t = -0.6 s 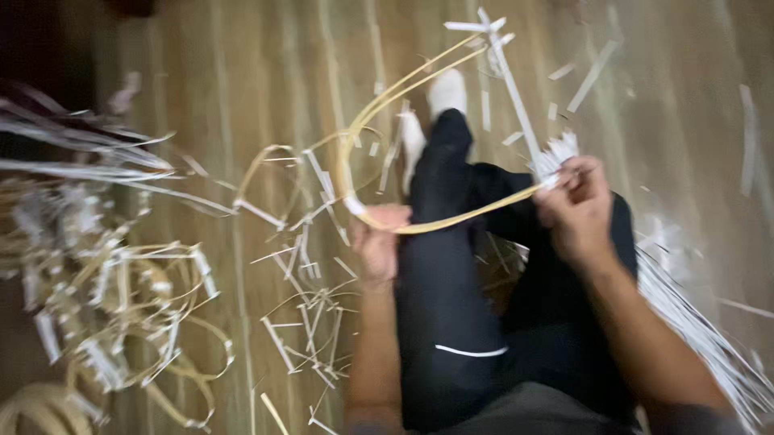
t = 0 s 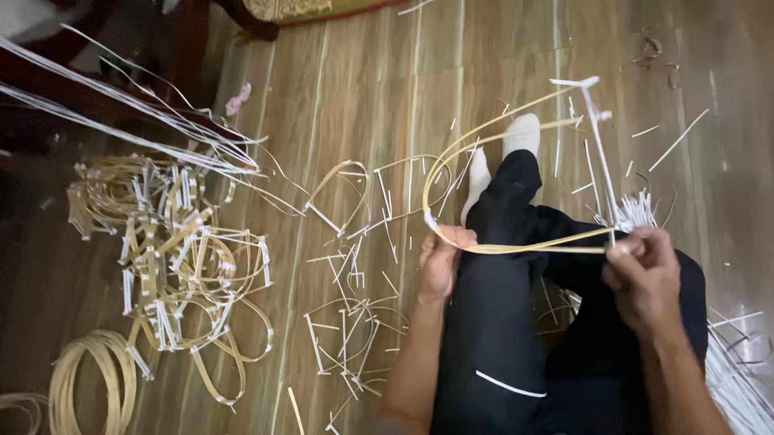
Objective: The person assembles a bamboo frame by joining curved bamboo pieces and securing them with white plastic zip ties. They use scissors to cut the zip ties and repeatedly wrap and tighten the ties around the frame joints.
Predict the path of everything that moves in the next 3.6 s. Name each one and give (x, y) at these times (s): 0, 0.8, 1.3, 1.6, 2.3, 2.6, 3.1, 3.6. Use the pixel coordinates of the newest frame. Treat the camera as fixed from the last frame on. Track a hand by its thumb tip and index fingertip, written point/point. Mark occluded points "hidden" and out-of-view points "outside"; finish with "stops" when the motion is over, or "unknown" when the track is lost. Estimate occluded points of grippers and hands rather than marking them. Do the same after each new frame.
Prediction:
U-shaped bamboo frame with white binding and crossbars: (432, 222) (465, 374) (516, 415) (517, 395) (522, 391) (523, 395) (528, 406) (541, 403)
left hand: (446, 233)/(453, 247) (427, 401)/(449, 416) outside outside (451, 414)/outside (454, 412)/outside (461, 427)/outside (480, 433)/outside
right hand: (615, 253)/(633, 242) (593, 404)/(644, 352) (582, 404)/(585, 386) (578, 398)/(571, 375) (602, 408)/(580, 378) (600, 414)/(587, 389) (602, 423)/(596, 402) (621, 420)/(600, 398)

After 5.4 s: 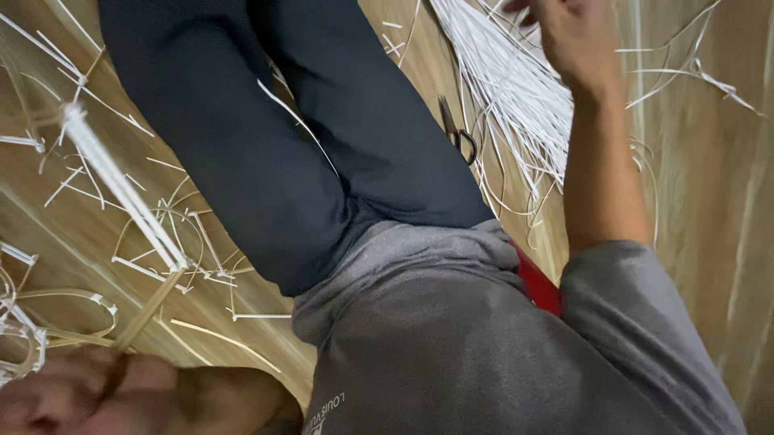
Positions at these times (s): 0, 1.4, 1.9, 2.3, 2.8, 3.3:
U-shaped bamboo frame with white binding and crossbars: (135, 320) (110, 190) (89, 177) (121, 200) (143, 210) (121, 269)
long white plastic tie strip: hidden hidden hidden hidden (20, 185) (120, 359)
left hand: outside/(89, 408) (124, 237)/(165, 241) (101, 225)/(135, 224) (131, 248)/(162, 242) (162, 271)/(179, 263) (138, 335)/(157, 319)

